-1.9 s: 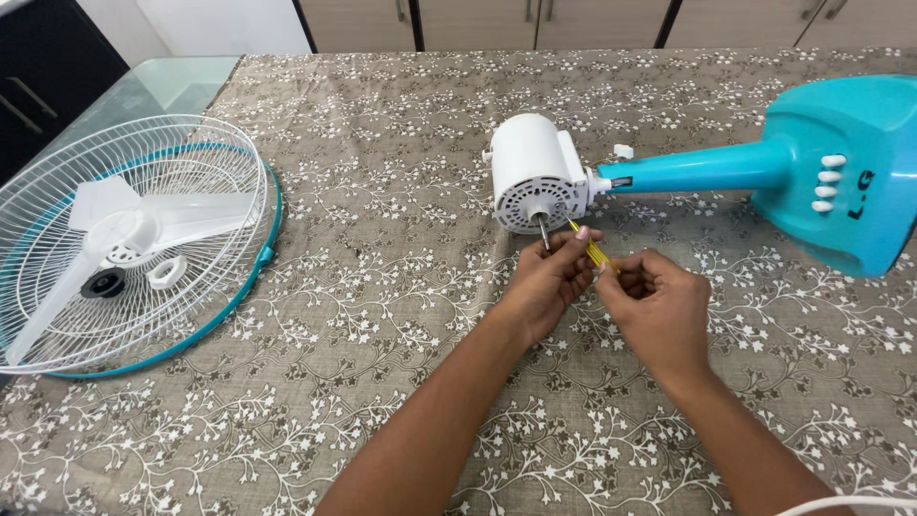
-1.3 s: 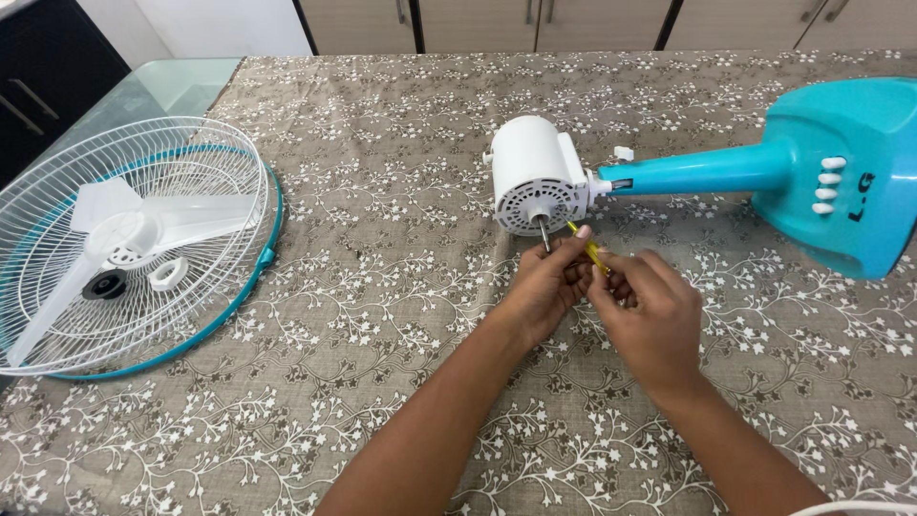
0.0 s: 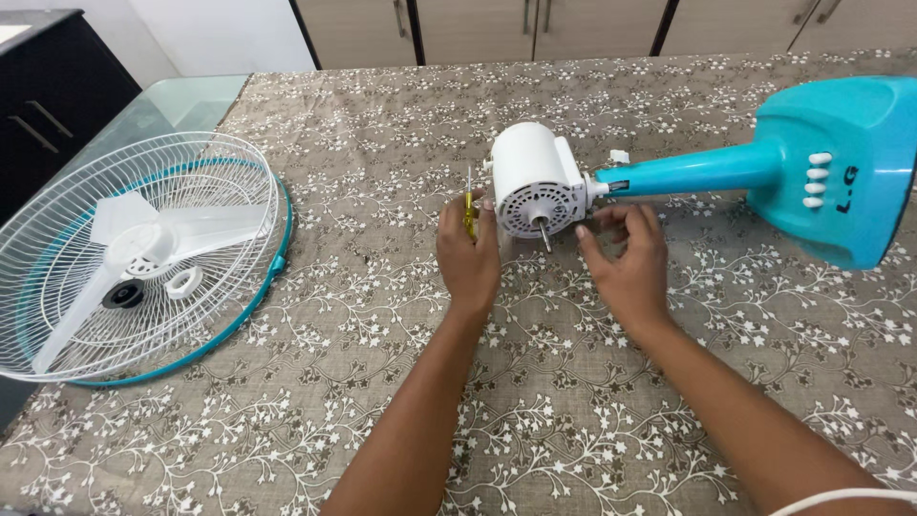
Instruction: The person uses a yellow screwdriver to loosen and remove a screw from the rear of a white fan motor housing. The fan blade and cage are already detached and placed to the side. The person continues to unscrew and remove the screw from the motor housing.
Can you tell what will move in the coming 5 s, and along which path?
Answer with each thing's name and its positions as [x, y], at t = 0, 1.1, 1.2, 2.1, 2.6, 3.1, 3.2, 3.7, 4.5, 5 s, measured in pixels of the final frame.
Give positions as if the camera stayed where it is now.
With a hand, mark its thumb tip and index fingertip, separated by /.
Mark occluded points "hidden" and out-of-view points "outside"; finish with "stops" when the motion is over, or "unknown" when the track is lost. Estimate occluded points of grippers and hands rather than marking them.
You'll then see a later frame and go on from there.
yellow screwdriver: [470, 209] [491, 216] [493, 217] [500, 221] [499, 222] [469, 220] [449, 215] [294, 208] [302, 219] [240, 219]
teal fan stand with white motor housing: [702, 169] [695, 167] [695, 167] [697, 170] [697, 170] [558, 187] stops
small dark screw: hidden hidden hidden [563, 211] [562, 212] [513, 233] [478, 248] [347, 232] [348, 244] [306, 273]
left hand: [486, 205]/[481, 197] [503, 212]/[495, 191] [507, 213]/[499, 191] [513, 214]/[506, 190] [510, 216]/[504, 192] [485, 214]/[492, 220] [458, 220]/[473, 224] [295, 213]/[313, 223] [302, 219]/[319, 231] [243, 225]/[276, 227]
right hand: [579, 232]/[598, 223] [559, 217]/[600, 202] [559, 219]/[597, 205] [560, 220]/[573, 210] [559, 220]/[574, 216] [517, 246]/[515, 231] [483, 256]/[477, 243] [355, 229]/[357, 227] [356, 243]/[341, 241] [319, 276]/[309, 272]

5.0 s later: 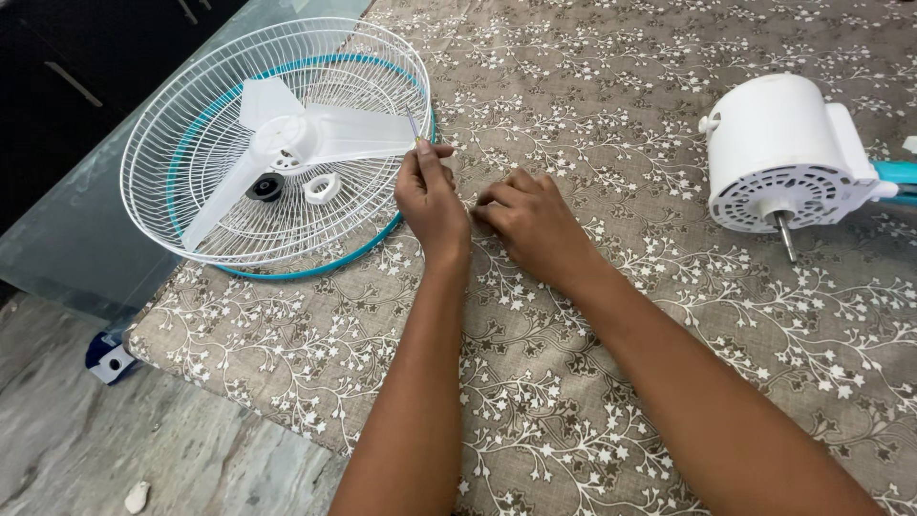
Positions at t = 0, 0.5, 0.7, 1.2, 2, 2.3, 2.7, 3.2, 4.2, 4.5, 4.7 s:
yellow screwdriver: [418, 138] [430, 139] [435, 137] [437, 136] [758, 234] [805, 250] [874, 273] outside [890, 289] [882, 288] [882, 272]
teal fan stand with white motor housing: [896, 181] [896, 181] [896, 181] [896, 181] [896, 181] [896, 181] outside outside outside outside outside
small dark screw: [474, 215] [500, 182] [518, 176] [505, 193] hidden hidden hidden hidden hidden hidden hidden
left hand: [422, 145]/[452, 154] [434, 145]/[460, 160] [440, 144]/[463, 159] [441, 142]/[465, 159] [724, 251]/[708, 161] [778, 228]/[788, 150] [822, 259]/[823, 143] [874, 260]/outside [845, 256]/outside stops
right hand: [488, 222]/[478, 214] [501, 187]/[500, 184] [520, 186]/[516, 176] [519, 193]/[506, 188] [724, 234]/[694, 233] outside/[902, 277] [852, 261]/[836, 282] outside/[899, 282] [872, 292]/[855, 295] [864, 292]/[849, 290] [886, 281]/[855, 281]

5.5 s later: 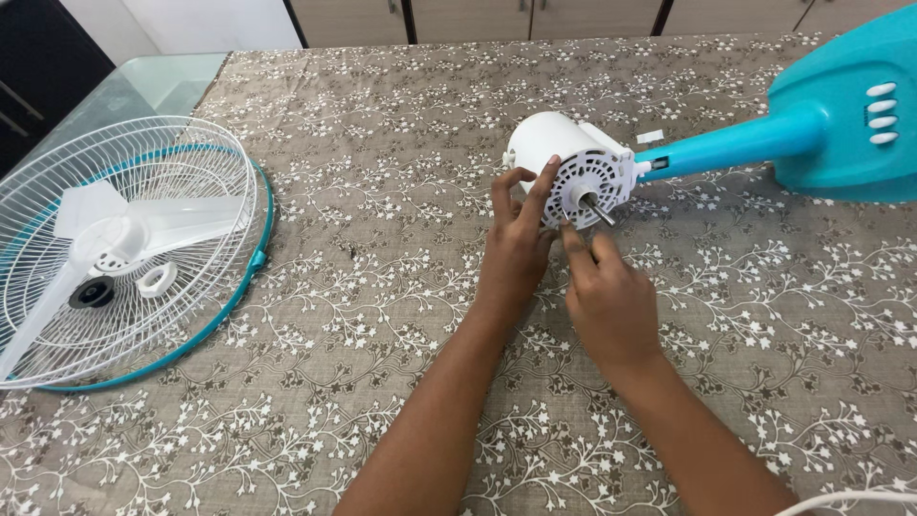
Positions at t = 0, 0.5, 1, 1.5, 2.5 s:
right hand: [580, 269]/[568, 229] [574, 250]/[580, 225] [574, 238]/[585, 225] [559, 244]/[581, 221] [588, 250]/[578, 227]

